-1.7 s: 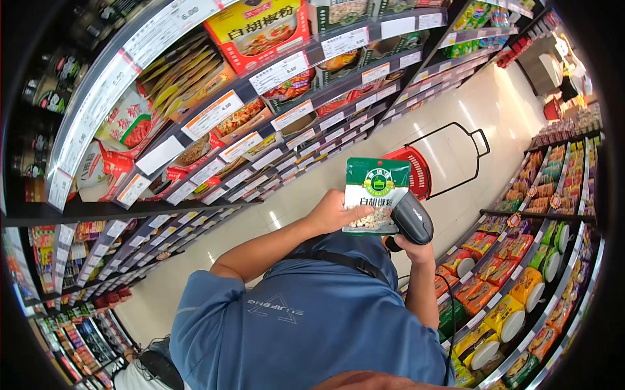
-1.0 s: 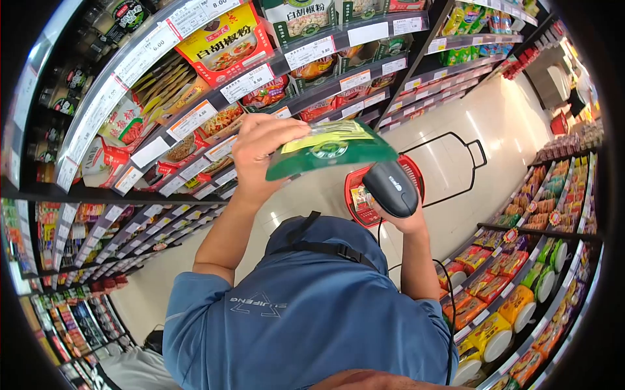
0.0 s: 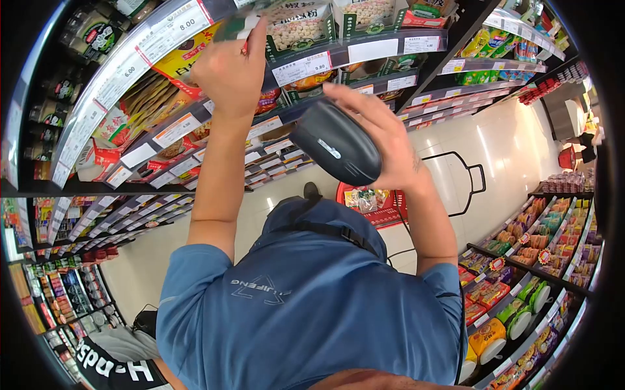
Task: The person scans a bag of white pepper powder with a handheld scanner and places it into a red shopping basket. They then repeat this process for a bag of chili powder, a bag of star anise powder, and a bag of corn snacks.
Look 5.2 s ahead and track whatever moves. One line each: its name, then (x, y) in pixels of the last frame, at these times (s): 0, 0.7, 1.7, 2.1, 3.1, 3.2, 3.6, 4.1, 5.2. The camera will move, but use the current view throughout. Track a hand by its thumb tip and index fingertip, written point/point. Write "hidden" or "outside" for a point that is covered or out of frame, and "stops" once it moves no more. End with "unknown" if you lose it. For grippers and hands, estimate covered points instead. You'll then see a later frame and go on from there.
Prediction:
black handheld barcode scanner: (337, 142) (317, 64) (305, 71) (317, 83) (322, 63) (321, 68) (320, 66) (318, 77) (316, 36)
green and white pepper powder bag: (239, 24) (275, 21) (288, 20) (288, 12) (309, 16) (310, 12) (313, 15) (319, 17) (285, 7)
left hand: (262, 27)/(248, 35) (272, 32)/(244, 52) (266, 29)/(251, 33) (284, 33)/(298, 18) (287, 16)/outside (294, 27)/(313, 3) (309, 16)/outside (305, 18)/(332, 4) (258, 58)/(250, 34)
right hand: (341, 158)/(334, 108) (330, 74)/(321, 18) (343, 81)/(333, 64) (343, 94)/(329, 71) (351, 67)/(338, 49) (347, 69)/(332, 49) (351, 73)/(347, 59) (349, 85)/(348, 71) (332, 71)/(317, 7)

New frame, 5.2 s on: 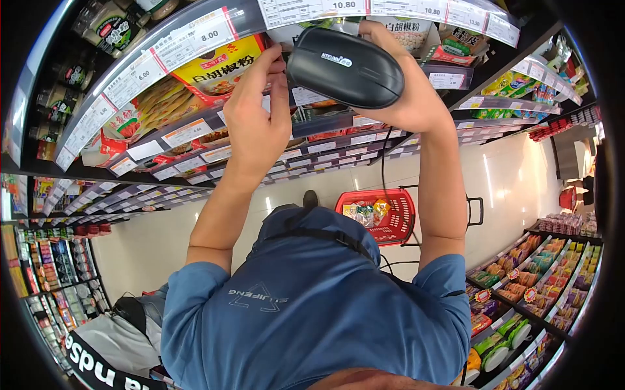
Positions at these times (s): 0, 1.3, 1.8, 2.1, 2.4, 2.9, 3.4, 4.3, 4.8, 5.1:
black handheld barcode scanner: (345, 67) (389, 146) (431, 188) (461, 106) (453, 72) (442, 71) (412, 94) (390, 224) (374, 276) (373, 279)
green and white pepper powder bag: (317, 29) (351, 87) (401, 145) (437, 57) (418, 34) (404, 34) (400, 38) hidden hidden (401, 49)
left hand: (281, 79)/(276, 52) (317, 102)/(308, 94) (363, 128)/(369, 94) (391, 64)/(400, 44) (404, 44)/(401, 30) (403, 49)/(388, 26) (384, 45)/(376, 34) (423, 87)/(435, 61) (435, 80)/(429, 66) (388, 217)/(384, 216)
right hand: (355, 107)/(351, 35) (362, 118)/(378, 82) (409, 118)/(410, 93) (429, 105)/(448, 70) (433, 91)/(459, 47) (433, 99)/(461, 50) (417, 114)/(417, 77) (387, 239)/(394, 224) (371, 286)/(375, 285) (368, 287)/(370, 286)

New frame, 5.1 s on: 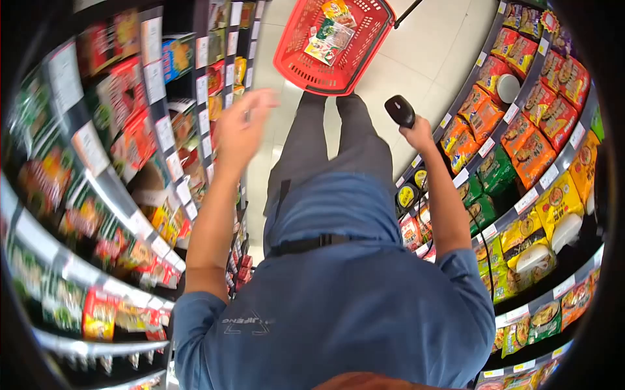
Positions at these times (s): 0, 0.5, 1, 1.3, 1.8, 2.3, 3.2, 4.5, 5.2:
black handheld barcode scanner: (399, 111) (390, 141) (383, 128) (385, 122) (377, 128) (305, 204) (201, 334) (79, 338) hidden
green and white pepper powder bag: (334, 34) (336, 35) (340, 36) (335, 36) (351, 114) (265, 153) (136, 276) (37, 287) (30, 271)
left hand: (265, 99)/(270, 95) (332, 42)/(324, 39) (327, 39)/(325, 35) (337, 44)/(335, 40) (328, 134)/(334, 130) (265, 261)/(273, 223) (118, 312)/(131, 314) (97, 342)/(93, 342) (51, 326)/(55, 325)
right hand: (401, 129)/(407, 122) (384, 150)/(386, 146) (377, 137)/(377, 134) (379, 134)/(380, 128) (378, 159)/(366, 103) (317, 243)/(271, 184) (228, 326)/(190, 302) (108, 330)/(71, 323) unknown

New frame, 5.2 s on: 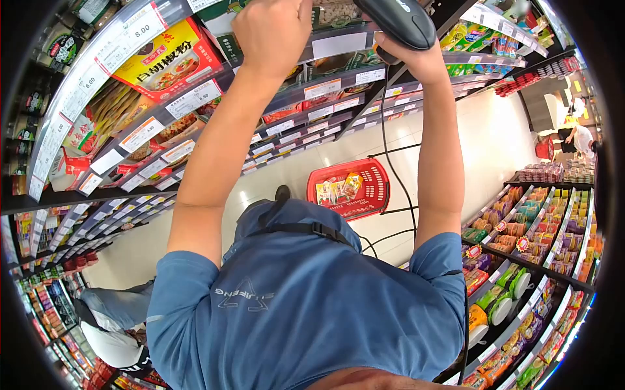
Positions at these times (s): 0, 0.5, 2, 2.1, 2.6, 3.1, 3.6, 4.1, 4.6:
black handheld barcode scanner: (398, 19) (354, 49) (340, 52) (340, 51) (346, 55) (279, 70) (269, 65) (295, 32) (288, 24)
green and white pepper powder bag: (332, 12) outside outside outside outside (265, 6) (255, 8) (229, 14) (239, 33)
left hand: outside outside outside outside outside (208, 21)/(196, 13) (225, 25)/(217, 25) (232, 22)/(211, 35) (220, 22)/(207, 32)
right hand: (376, 40)/(377, 13) (371, 68)/(360, 31) (366, 64)/(362, 48) (364, 63)/(361, 47) (367, 74)/(357, 44) (306, 85)/(283, 39) (303, 80)/(275, 35) (306, 61)/(299, 12) (296, 45)/(293, 9)

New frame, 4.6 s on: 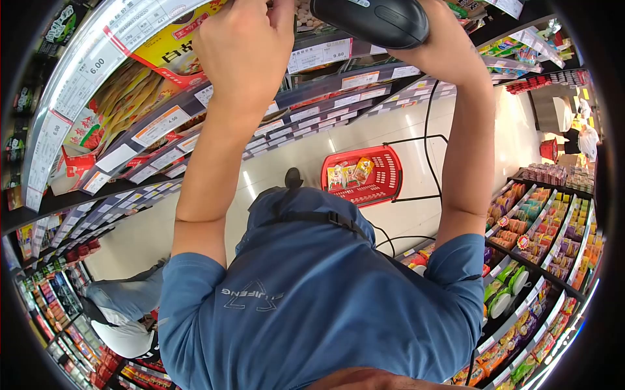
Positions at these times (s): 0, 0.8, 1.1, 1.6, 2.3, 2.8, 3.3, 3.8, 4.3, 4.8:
black handheld barcode scanner: (371, 18) (415, 107) (394, 157) (387, 209) (370, 243) (349, 255) (360, 242) (403, 234) (449, 244) (442, 238)
green and white pepper powder bag: (305, 15) (334, 7) stops
yellow pepper powder bag: (362, 170) (362, 170) (362, 170) (362, 170) (362, 170) (356, 175) (373, 175) (419, 168) (465, 185) (440, 205)
left hand: outside/(268, 7) (359, 62)/(382, 49) (362, 35)/outside (381, 168)/(395, 159) (355, 189)/(351, 189) (354, 175)/(351, 175) (369, 179)/(369, 177) (416, 173)/(415, 181) (474, 180)/(480, 193) (434, 193)/(430, 194)
right hand: (382, 45)/(375, 2) (406, 126)/(421, 78) (388, 177)/(398, 150) (382, 222)/(386, 217) (368, 250)/(370, 248) (344, 256)/(345, 257) (355, 242)/(356, 242) (400, 241)/(402, 234) (438, 255)/(444, 239) (428, 252)/(433, 231)

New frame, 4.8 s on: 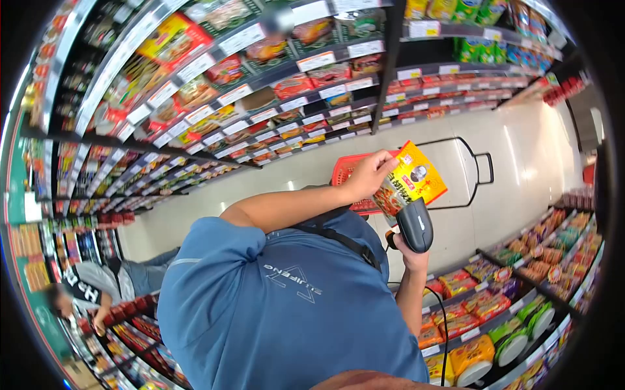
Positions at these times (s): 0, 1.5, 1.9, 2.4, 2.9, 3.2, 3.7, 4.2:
black handheld barcode scanner: (414, 225) (276, 142) (215, 83) (192, 45) (184, 56) (186, 57) (171, 72) (180, 82)
yellow pepper powder bag: (408, 180) (248, 112) (206, 56) hidden hidden hidden hidden (177, 49)
left hand: (395, 162)/(394, 167) (217, 132)/(227, 128) (149, 85)/(147, 80) (143, 59)/(140, 64) (145, 56)/(144, 59) (152, 51)/(149, 58) (151, 50)/(147, 51) (152, 46)/(150, 51)
right hand: (391, 239)/(403, 216) (256, 169)/(274, 128) (214, 105)/(205, 59) (181, 59)/(187, 26) (175, 65)/(173, 31) (176, 62)/(173, 26) (177, 76)/(163, 49) (200, 79)/(179, 60)

